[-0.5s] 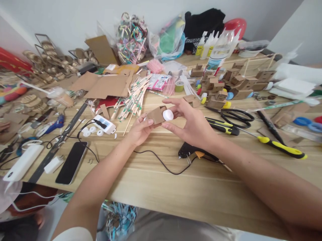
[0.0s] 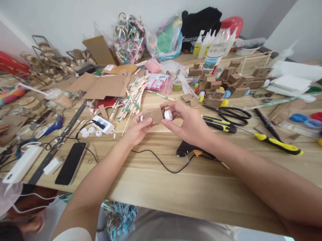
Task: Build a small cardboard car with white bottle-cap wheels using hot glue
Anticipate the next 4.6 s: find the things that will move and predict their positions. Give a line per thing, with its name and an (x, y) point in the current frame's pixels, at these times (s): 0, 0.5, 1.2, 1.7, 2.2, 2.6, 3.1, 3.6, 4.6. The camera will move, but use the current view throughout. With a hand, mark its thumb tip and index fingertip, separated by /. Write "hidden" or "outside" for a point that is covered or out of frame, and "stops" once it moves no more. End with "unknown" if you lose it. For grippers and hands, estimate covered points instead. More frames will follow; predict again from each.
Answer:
cardboard chassis with white bottle-cap wheels: (156, 117) (158, 114) (150, 114) (157, 115) (157, 115) (160, 117) (162, 121) (162, 121) (159, 121)
small cardboard panel: (155, 116) (158, 112) (160, 116) (164, 117) (164, 117) (163, 117) (163, 118) (163, 117) (159, 117)
left hand: (154, 119)/(152, 111) (157, 119)/(151, 109) (156, 118)/(150, 109) (162, 122)/(154, 113) (158, 119)/(154, 114) (157, 118)/(155, 114) (164, 122)/(159, 119) (157, 117)/(159, 117) (155, 120)/(158, 114)
right hand: (162, 120)/(157, 109) (162, 119)/(164, 107) (157, 124)/(168, 111) (155, 125)/(166, 113) (156, 125)/(166, 112) (159, 121)/(166, 112) (159, 121)/(166, 116) (163, 115)/(164, 118) (161, 118)/(163, 117)

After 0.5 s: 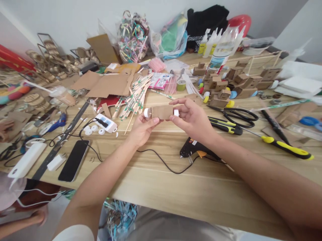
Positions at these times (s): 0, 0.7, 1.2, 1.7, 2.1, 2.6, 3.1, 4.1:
cardboard chassis with white bottle-cap wheels: (162, 113) (154, 113) (161, 114) (161, 115) (163, 116) (166, 120) (165, 121) (163, 121)
small cardboard panel: (162, 112) (164, 116) (168, 117) (168, 117) (167, 117) (167, 118) (166, 117) (162, 116)
left hand: (161, 119)/(154, 109) (161, 118)/(153, 108) (166, 121)/(158, 113) (162, 119)/(157, 113) (161, 118)/(159, 113) (169, 122)/(163, 118) (160, 116)/(162, 117) (158, 119)/(161, 114)
right hand: (166, 118)/(168, 106) (161, 124)/(173, 111) (159, 124)/(171, 113) (160, 125)/(170, 112) (163, 120)/(170, 112) (162, 121)/(170, 115) (166, 115)/(168, 117) (165, 117)/(167, 117)

